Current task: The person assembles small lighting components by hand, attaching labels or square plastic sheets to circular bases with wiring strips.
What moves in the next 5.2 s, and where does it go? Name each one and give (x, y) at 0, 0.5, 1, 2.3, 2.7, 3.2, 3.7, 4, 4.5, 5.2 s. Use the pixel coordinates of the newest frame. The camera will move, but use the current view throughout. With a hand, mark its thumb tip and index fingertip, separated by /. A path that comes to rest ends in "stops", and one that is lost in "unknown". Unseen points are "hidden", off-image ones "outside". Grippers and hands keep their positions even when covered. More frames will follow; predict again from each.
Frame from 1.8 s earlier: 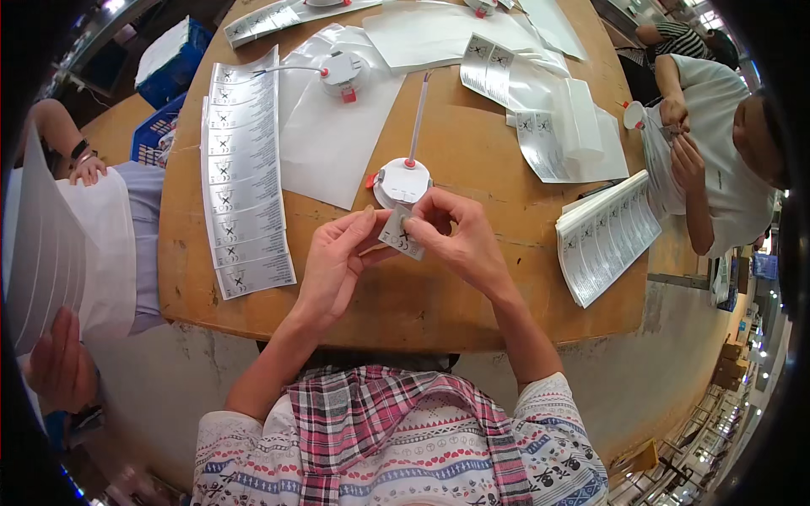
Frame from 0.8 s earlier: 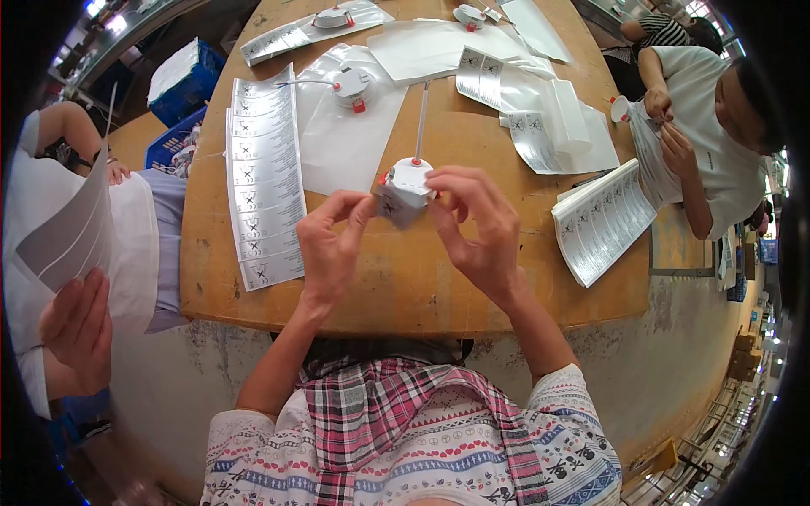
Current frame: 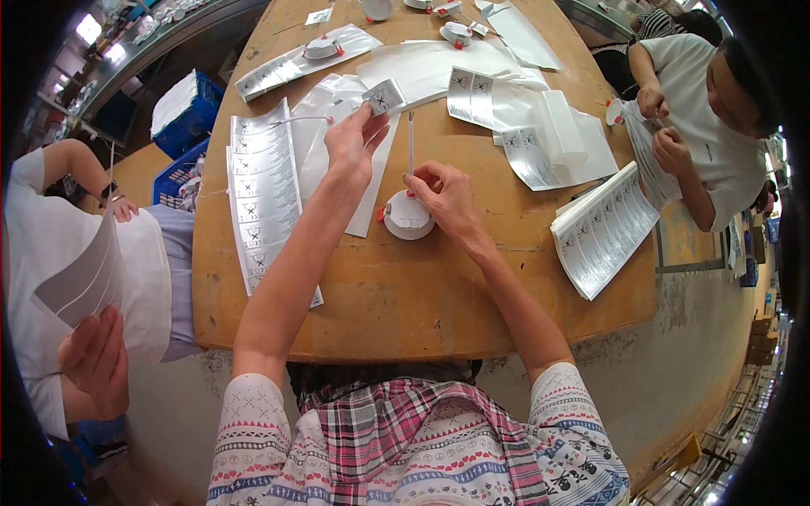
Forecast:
folded silver printed label: (383, 97) (398, 109) (395, 111) (391, 153) (388, 153) (392, 153) (395, 152) stops
left hand: (366, 106)/(373, 109) (377, 113)/(386, 117) (374, 116)/(381, 120) (374, 154)/(381, 159) (371, 155)/(380, 158) (376, 155)/(384, 159) (376, 156)/(386, 160) (376, 157)/(384, 163) (378, 157)/(387, 163) (384, 152)/(392, 157)
right hand: (410, 182)/(413, 181) (405, 182)/(410, 185) (405, 183)/(410, 184) (407, 182)/(413, 189) (406, 183)/(411, 187) (408, 182)/(413, 181) (413, 179)/(417, 174) (411, 179)/(415, 174) (413, 177)/(417, 174) (433, 141)/(411, 135)

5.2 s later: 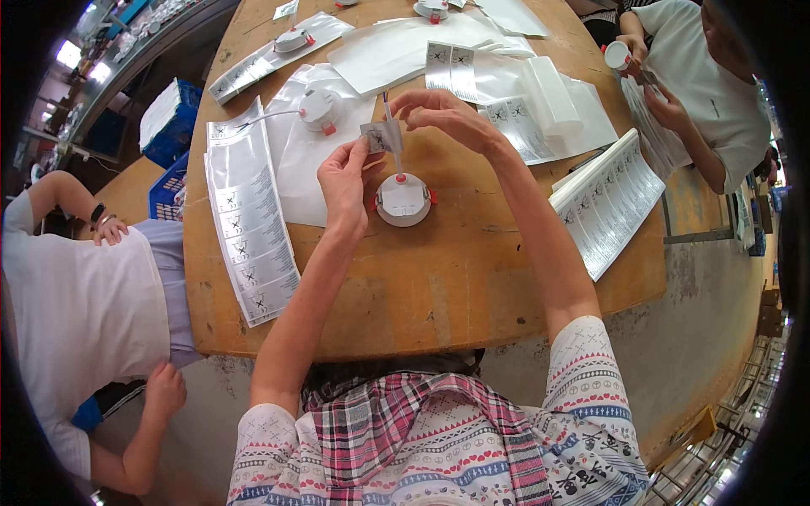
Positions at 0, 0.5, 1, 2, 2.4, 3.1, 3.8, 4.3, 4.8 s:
folded silver printed label: (381, 137) (389, 137) (398, 134) (399, 136) (387, 139) (381, 143) stops
left hand: (363, 138)/(373, 143) (369, 137)/(379, 143) (413, 168)/(358, 140) (416, 166)/(364, 130) (375, 122)/(363, 105) (389, 123)/(373, 122) (388, 123)/(377, 128) (397, 123)/(372, 124) (392, 121)/(368, 124)
right hand: (412, 122)/(390, 118) (409, 125)/(407, 123) (413, 122)/(412, 121) (408, 126)/(411, 127) (401, 119)/(402, 114) (393, 171)/(405, 172) stops

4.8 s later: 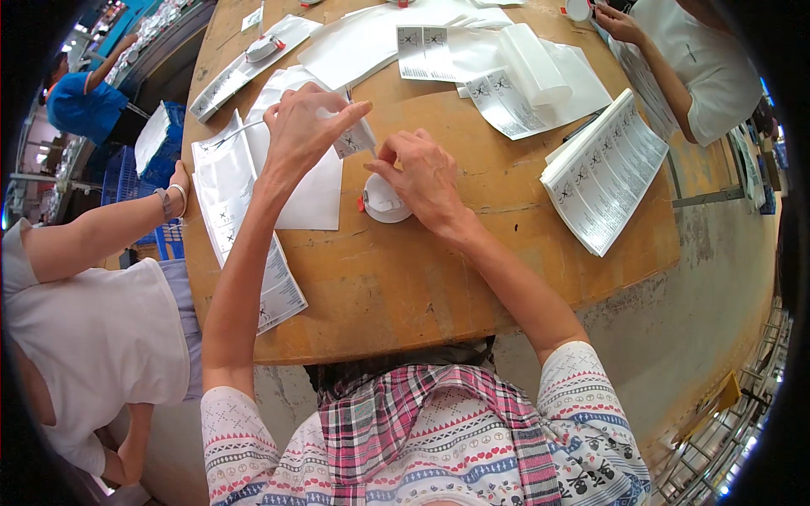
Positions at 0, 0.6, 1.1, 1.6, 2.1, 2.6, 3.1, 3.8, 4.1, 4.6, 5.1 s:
left hand: (367, 113)/(346, 119) (365, 120)/(342, 135) (367, 120)/(353, 136) (366, 123)/(348, 124) (347, 123)/(341, 123) (351, 129)/(345, 132) (348, 128)/(342, 131) (356, 128)/(350, 130) (356, 129)/(350, 128) (330, 116)/(327, 111) (344, 130)/(347, 138)
right hand: (375, 168)/(387, 163) (374, 168)/(387, 164) (375, 168)/(389, 165) (374, 172)/(388, 168) (375, 172)/(388, 168) (375, 172)/(388, 168) (376, 171)/(389, 168) (362, 110)/(370, 115) (351, 111)/(355, 117) (358, 108)/(362, 116) (364, 103)/(368, 115)

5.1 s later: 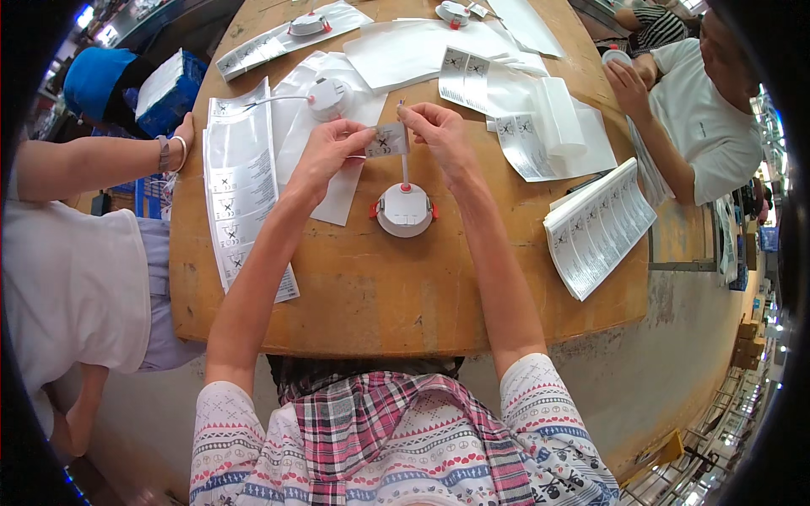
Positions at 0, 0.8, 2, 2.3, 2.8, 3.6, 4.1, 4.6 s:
white round downlight with red clips and cable: (404, 210) (389, 209) (386, 208) (387, 207) (387, 207) (395, 203) (420, 202) (397, 199)
folded silver printed label: (386, 139) (374, 137) (374, 135) (375, 134) (372, 137) (375, 136) (413, 131) (392, 128)
left hand: (374, 130)/(372, 139) (364, 128)/(362, 133) (362, 132)/(371, 133) (365, 129)/(373, 133) (353, 128)/(361, 128) (359, 129)/(369, 132) (400, 122)/(410, 126) (374, 121)/(385, 124)
right hand: (402, 111)/(399, 122) (389, 155)/(397, 152) (388, 165)/(396, 170) (398, 118)/(400, 126) (393, 113)/(391, 116) (382, 147)/(398, 120) (414, 127)/(417, 106) (416, 109)/(394, 109)

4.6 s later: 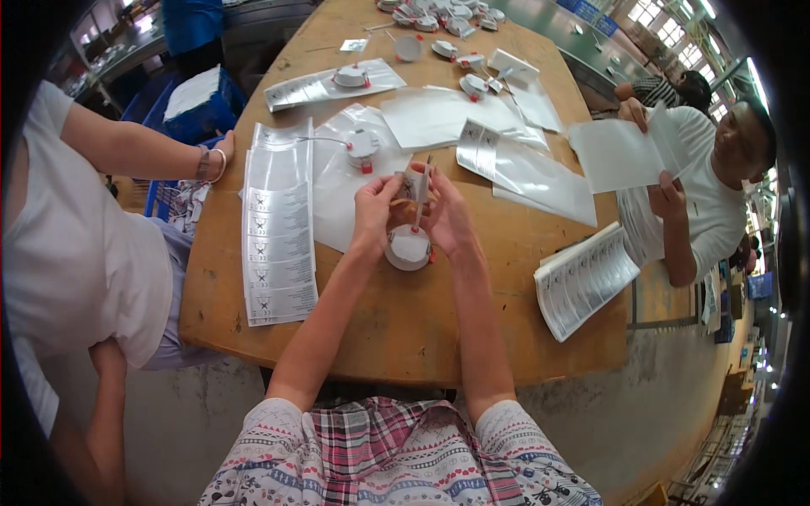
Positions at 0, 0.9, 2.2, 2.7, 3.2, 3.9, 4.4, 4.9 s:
right hand: (434, 171)/(414, 169) (427, 177)/(417, 172) (419, 185)/(419, 169) (419, 183)/(420, 167) (424, 179)/(422, 172) (425, 176)/(422, 175) (428, 180)/(424, 177) (412, 202)/(418, 186)

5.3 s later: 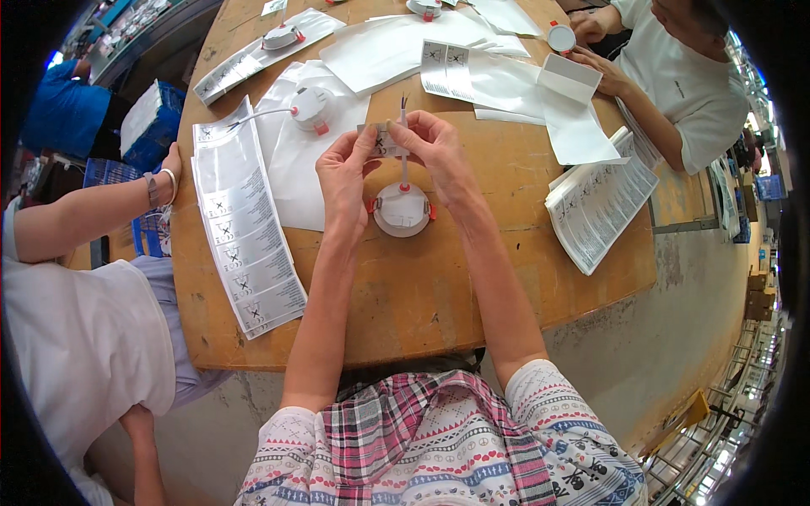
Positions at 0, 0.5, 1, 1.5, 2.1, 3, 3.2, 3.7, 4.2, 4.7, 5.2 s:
white round downlight with red clips and cable: (401, 210) (405, 206) (397, 220) (396, 239) (391, 235) (395, 220) (396, 217) (395, 218) (404, 209) (396, 208) (397, 233)
folded silver printed label: (383, 139) (383, 141) (374, 148) (371, 174) (367, 174) (362, 170) (367, 155) (365, 155) (364, 159) (354, 186) (364, 183)
left hand: (371, 130)/(377, 134) (365, 130)/(371, 132) (347, 130)/(358, 128) (390, 152)/(386, 157) (376, 158)/(368, 165) (379, 162)/(370, 164) (380, 169)/(357, 179) (382, 167)/(375, 168) (366, 178)/(369, 170) (352, 195)/(362, 181) (377, 183)/(377, 180)
right hand: (389, 134)/(391, 133) (393, 129)/(391, 134) (385, 147)/(386, 147) (384, 174)/(389, 177) (375, 195)/(384, 196) (382, 175)/(388, 181) (383, 174)/(390, 178) (380, 178)/(381, 176) (394, 176)/(389, 174) (377, 200)/(378, 183) (379, 198)/(378, 185)

